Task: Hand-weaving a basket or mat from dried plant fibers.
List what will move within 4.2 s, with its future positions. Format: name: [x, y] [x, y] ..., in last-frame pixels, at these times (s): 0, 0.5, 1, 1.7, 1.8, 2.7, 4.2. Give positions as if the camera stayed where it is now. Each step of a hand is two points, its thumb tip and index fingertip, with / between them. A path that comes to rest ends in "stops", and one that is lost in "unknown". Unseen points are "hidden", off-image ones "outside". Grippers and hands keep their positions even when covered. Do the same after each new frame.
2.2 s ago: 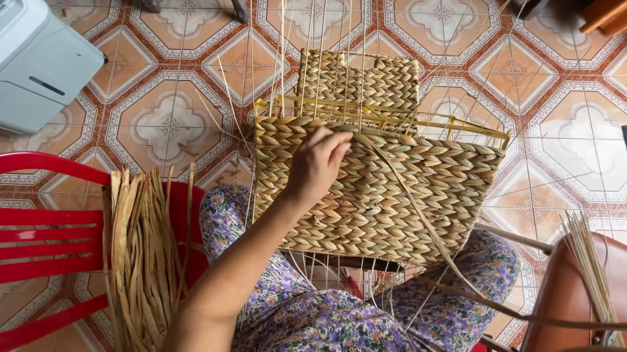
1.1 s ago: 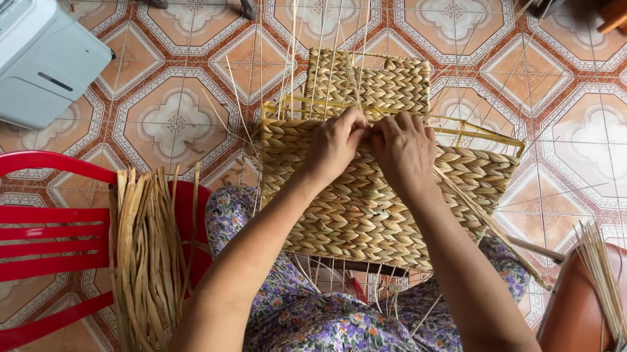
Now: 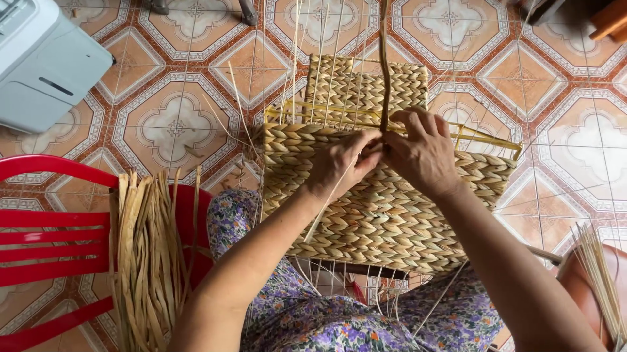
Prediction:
long dried fiber strand: [385, 73] [344, 90] [365, 127] [395, 134] [405, 135] [411, 129] [386, 151]
long dried fiber strand: hidden [434, 180] [433, 184] [434, 191] [434, 186] [443, 195] [475, 233]
left hand: [381, 156]/[376, 142] [383, 140]/[376, 136] [375, 136]/[374, 137] [374, 137]/[368, 139] [376, 136]/[371, 136] [400, 142]/[399, 137] [400, 181]/[416, 172]
right hand: [379, 153]/[383, 136] [390, 126]/[382, 122] [409, 128]/[405, 130] [420, 126]/[410, 130] [432, 128]/[426, 132] [417, 108]/[407, 122] [386, 160]/[395, 146]

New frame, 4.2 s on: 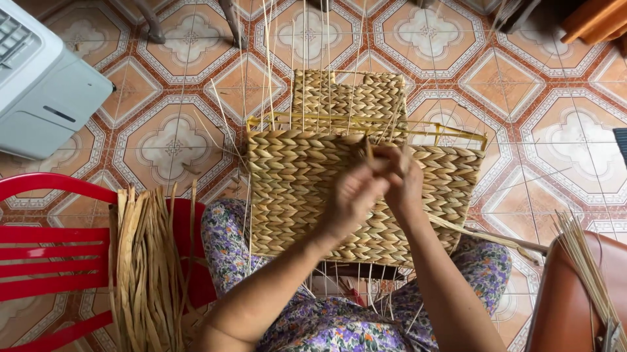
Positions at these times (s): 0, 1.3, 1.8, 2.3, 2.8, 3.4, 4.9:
long dried fiber strand: [370, 154] [422, 157] [505, 115] [499, 112] [482, 154] [435, 160] [433, 162]
long dried fiber strand: [460, 230] [427, 174] [475, 201] [477, 215] [425, 200] [423, 194] [432, 172]
left hand: [382, 182]/[397, 173] [371, 146]/[374, 147] [371, 145]/[382, 139] [371, 143]/[378, 137] [377, 147]/[388, 144] [385, 137]/[386, 138] [384, 137]/[379, 133]
right hand: [373, 164]/[381, 150] [438, 162]/[439, 157] [393, 148]/[390, 136] [400, 123]/[395, 122] [418, 155]/[424, 139] [439, 182]/[440, 160] [435, 170]/[449, 160]

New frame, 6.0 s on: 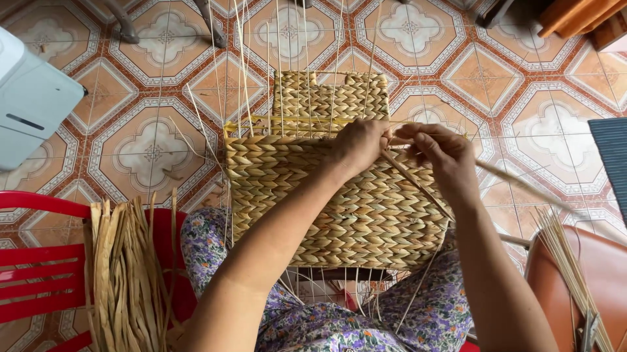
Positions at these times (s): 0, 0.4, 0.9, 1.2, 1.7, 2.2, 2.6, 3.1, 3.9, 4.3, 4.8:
long dried fiber strand: [416, 184] [424, 192] [414, 176] [472, 116] [436, 132] [435, 150] [454, 148] stops
long dried fiber strand: [495, 171] [530, 204] [498, 195] [530, 219] [442, 176] [446, 176] [426, 172] stops
long thick dried fiber strand: hidden hidden hidden hidden hidden hidden hidden [113, 247] [105, 242] [211, 221] [507, 234]
left hand: [384, 137]/[384, 140] [394, 132]/[393, 135] [390, 143]/[392, 126] [400, 141]/[399, 135] [405, 142]/[408, 138] [406, 131]/[406, 121] [223, 199]/[226, 188] [132, 263]/[130, 257] [101, 251]/[96, 249] [219, 220]/[219, 219] [383, 183]/[386, 172]
right hand: [418, 138]/[411, 130] [434, 156]/[442, 155] [415, 191]/[405, 183] [428, 137]/[421, 122] [432, 142]/[440, 130] [447, 157]/[471, 156] [449, 192]/[452, 191] [431, 193]/[436, 189] [437, 205]/[434, 198] [393, 212]/[398, 189] [577, 230]/[571, 224]

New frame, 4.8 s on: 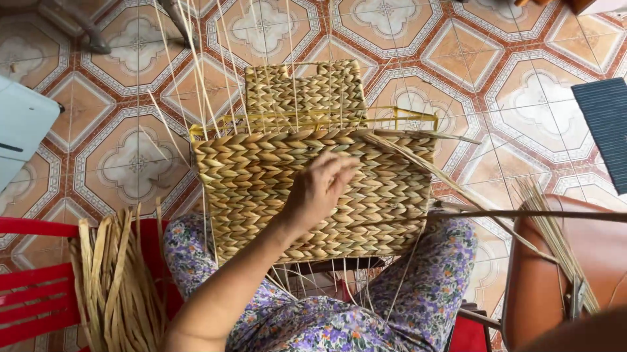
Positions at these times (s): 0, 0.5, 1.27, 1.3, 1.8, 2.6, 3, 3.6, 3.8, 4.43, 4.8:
long dried fiber strand: [431, 135] [415, 134] [454, 126] [454, 124] [466, 120] hidden hidden hidden hidden hidden hidden
long dried fiber strand: [460, 191] [458, 183] [478, 159] [478, 159] [504, 144] hidden hidden hidden hidden hidden hidden
long thick dried fiber strand: [490, 214] [502, 147] [511, 225] [511, 225] [522, 160] [477, 104] [489, 162] [541, 172] [524, 116] [513, 102] [507, 128]
left hand: [355, 176]/[357, 164] [377, 134]/[377, 126] [371, 138]/[373, 129] [372, 135]/[372, 128] [392, 139]/[389, 135] [386, 131]/[386, 130] [395, 128]/[394, 128] [401, 137]/[403, 123] [404, 133]/[398, 132] [403, 128]/[403, 129] [412, 136]/[419, 127]
right hand: [556, 203]/[550, 197] [485, 141]/[487, 135] [377, 138]/[384, 131] [378, 139]/[386, 131] [414, 139]/[417, 140] [419, 131]/[412, 131] [430, 144]/[441, 143] [428, 143]/[427, 136] [432, 135]/[427, 127] [420, 141]/[417, 138] [433, 142]/[442, 129]

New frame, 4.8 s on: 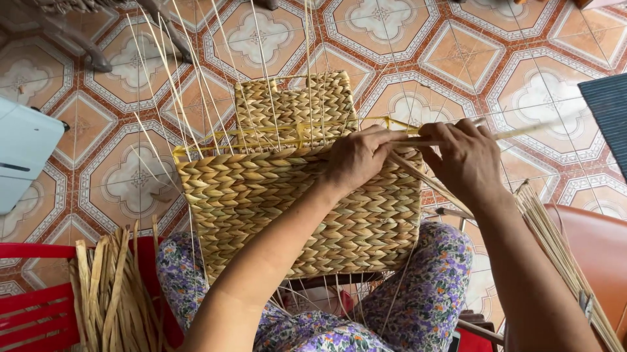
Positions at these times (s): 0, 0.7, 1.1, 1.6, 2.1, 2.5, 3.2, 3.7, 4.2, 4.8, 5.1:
woven fiber basket on yellow wire frame: [303, 209] [300, 208] [303, 206] [299, 204] [300, 205] [300, 208] [291, 206] stops
metal scissors: [585, 308] [585, 308] [585, 308] [585, 308] [585, 308] [585, 308] [585, 308] [585, 308] [552, 347] outside outside
long thick dried fiber strand: [490, 137] [477, 163] [520, 159] [493, 121] [509, 139] [467, 149] [452, 203] [452, 203] [452, 203] [455, 212] [451, 222]
left hand: [395, 146]/[402, 136] [393, 134]/[388, 130] [402, 136]/[395, 139] [394, 132]/[390, 132] [400, 131]/[397, 131] [409, 137]/[411, 136] [315, 188]/[322, 184] [319, 195]/[323, 192] [334, 173]/[338, 169] [406, 145]/[396, 142] [397, 149]/[394, 138]
right hand: [418, 151]/[426, 137] [409, 168]/[420, 158] [419, 137]/[420, 132] [419, 137]/[423, 121] [447, 131]/[435, 132] [447, 149]/[450, 146] [550, 292]/[554, 299] [547, 347]/[564, 351] [557, 343]/[568, 346] outside outside

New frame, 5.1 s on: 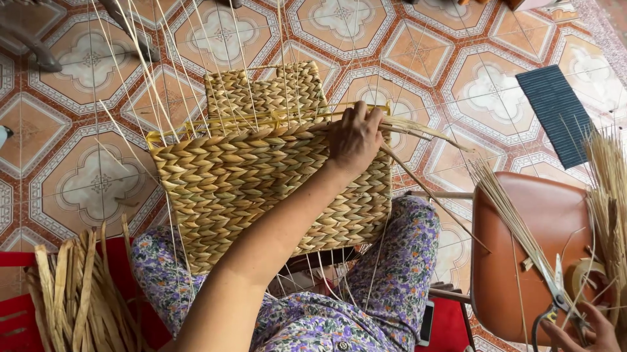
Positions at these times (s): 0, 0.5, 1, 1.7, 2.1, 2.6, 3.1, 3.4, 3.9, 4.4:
metal scissors: [560, 301] [535, 282] [464, 285] [375, 254] [425, 214] [396, 179] [392, 176] [469, 192] [532, 254] [542, 257]
long thick dried fiber strand: [431, 195] [427, 194] [413, 173] [413, 173] [413, 178] [432, 202] [431, 202] [411, 177] [420, 186] [394, 138]
left hand: [378, 130]/[375, 119] [378, 121]/[372, 120] [446, 181]/[451, 197] [517, 234]/[521, 209] [380, 126]/[381, 122] [370, 121]/[366, 122] [371, 120]/[366, 122] [365, 113]/[362, 111] [378, 115]/[376, 109] [382, 114]/[378, 110]
right hand: [547, 323]/[573, 310] [530, 298]/[548, 279] [462, 283]/[467, 250] [380, 276]/[380, 249] [413, 234]/[420, 206] [387, 191]/[395, 170] [383, 188]/[392, 168] [463, 197]/[477, 179] [518, 246]/[541, 236] [405, 143]/[407, 142]

